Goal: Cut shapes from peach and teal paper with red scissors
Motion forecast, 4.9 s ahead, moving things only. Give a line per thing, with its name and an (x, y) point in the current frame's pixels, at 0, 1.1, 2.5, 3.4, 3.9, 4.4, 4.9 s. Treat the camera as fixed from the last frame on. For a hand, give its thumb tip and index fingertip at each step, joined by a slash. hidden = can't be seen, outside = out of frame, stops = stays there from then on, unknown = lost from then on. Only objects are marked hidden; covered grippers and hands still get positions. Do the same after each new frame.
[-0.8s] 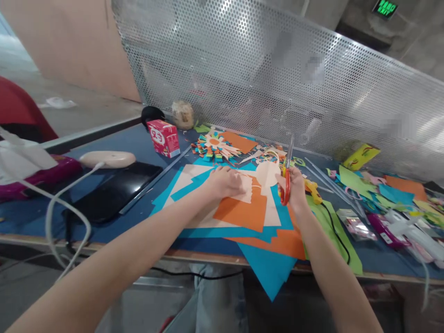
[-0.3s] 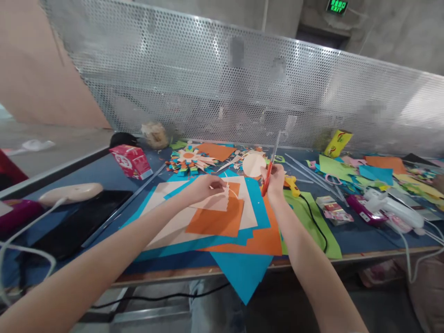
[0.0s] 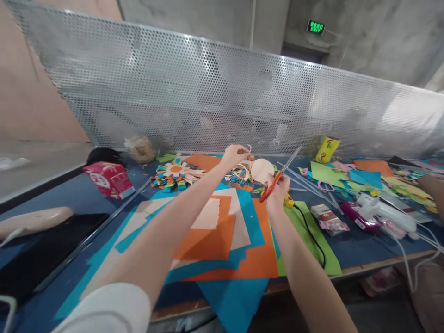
red-handled scissors: (281, 173) (237, 183) (246, 191) (223, 208) stops
peach paper circle: (262, 170) (214, 194) (208, 208) (190, 192) (195, 197) (192, 194) (186, 191)
left hand: (249, 158)/(250, 158) (208, 201)/(208, 196) (203, 212)/(203, 210) (190, 193)/(186, 201) (194, 198)/(192, 205) (193, 195)/(187, 204) (186, 191)/(184, 200)
right hand: (269, 173)/(278, 177) (222, 189)/(237, 183) (218, 210)/(230, 204) (208, 220)/(223, 211) (206, 216)/(223, 210) (208, 219)/(227, 213) (207, 220)/(226, 213)

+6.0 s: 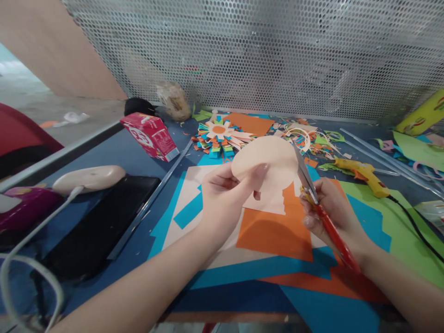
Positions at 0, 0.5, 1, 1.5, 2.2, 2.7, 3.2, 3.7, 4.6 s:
left hand: (268, 165)/(262, 180) (272, 170)/(265, 185) (272, 170)/(265, 183) (264, 165)/(260, 176) (262, 162)/(254, 183) (259, 164)/(256, 178) (261, 168)/(260, 174) (264, 165)/(258, 172) (259, 158)/(256, 168)
right hand: (295, 213)/(305, 203) (295, 213)/(310, 205) (293, 209)/(312, 204) (295, 210)/(309, 204) (293, 209)/(308, 205) (292, 205)/(315, 204) stops

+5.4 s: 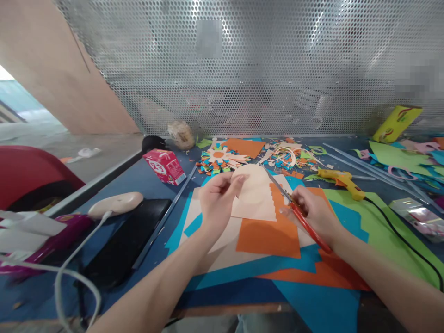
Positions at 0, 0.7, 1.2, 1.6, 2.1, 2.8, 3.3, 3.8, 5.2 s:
peach paper circle: (250, 182) (248, 173) (250, 176) (248, 175) (250, 176) (249, 176) (250, 178) stops
left hand: (243, 174)/(244, 179) (248, 174)/(239, 168) (253, 179)/(243, 171) (246, 174)/(240, 171) (249, 176)/(241, 172) (246, 172)/(239, 171) (248, 174)/(240, 171) (242, 172)/(236, 168) (242, 172)/(235, 165)

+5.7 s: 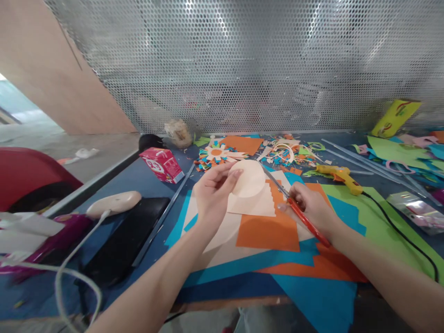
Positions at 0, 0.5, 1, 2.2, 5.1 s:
red-handled scissors: (287, 196) (286, 196) (286, 196) (287, 195) (304, 127)
peach paper circle: (247, 179) (245, 179) (245, 179) (245, 181) (247, 169)
left hand: (241, 169)/(235, 164) (238, 168)/(234, 165) (238, 167)/(234, 164) (240, 167)/(237, 163) (241, 177)/(245, 163)
right hand: (275, 204)/(293, 204) (274, 206)/(292, 203) (273, 206)/(293, 203) (275, 206)/(295, 203) (291, 132)/(296, 137)

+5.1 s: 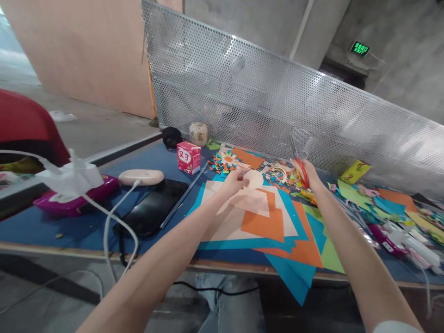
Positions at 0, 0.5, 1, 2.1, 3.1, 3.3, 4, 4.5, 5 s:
red-handled scissors: (298, 162) (279, 179) (276, 189) (285, 184) stops
peach paper circle: (253, 179) (258, 185) (262, 193) (264, 187) (264, 190) (264, 189) (267, 196) stops
left hand: (248, 184)/(252, 174) (255, 184)/(256, 176) (259, 183)/(254, 191) (262, 196)/(266, 178) (262, 187)/(266, 183) (266, 191)/(266, 184) (266, 200)/(273, 191) stops
right hand: (289, 162)/(291, 167) (267, 186)/(277, 182) (268, 192)/(276, 191) (271, 188)/(280, 190) (269, 189)/(279, 188) (268, 189)/(279, 187) (271, 188)/(280, 186) (274, 186)/(283, 185) (270, 189)/(281, 186)

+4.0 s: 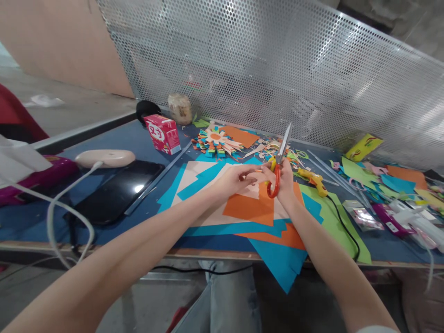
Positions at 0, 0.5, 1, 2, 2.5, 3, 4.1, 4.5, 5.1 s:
red-handled scissors: (279, 161) (282, 160) (278, 160) (280, 160) (281, 161) (280, 161) (279, 162) (266, 172) (257, 176)
peach paper circle: (257, 176) (258, 176) (257, 175) (250, 166) (252, 167) (253, 167) (250, 163) (239, 154) (230, 150)
left hand: (256, 180)/(265, 170) (257, 180)/(264, 169) (257, 181)/(264, 172) (253, 171)/(252, 161) (256, 174)/(252, 164) (260, 174)/(251, 170) (260, 172)/(254, 165) (252, 161)/(246, 161) (243, 153)/(240, 157)
right hand: (261, 166)/(272, 164) (265, 164)/(277, 162) (260, 167)/(274, 164) (259, 168)/(271, 165) (260, 165)/(274, 163) (258, 169)/(273, 164) (254, 169)/(271, 167) (249, 177)/(264, 172) (243, 183)/(255, 182)

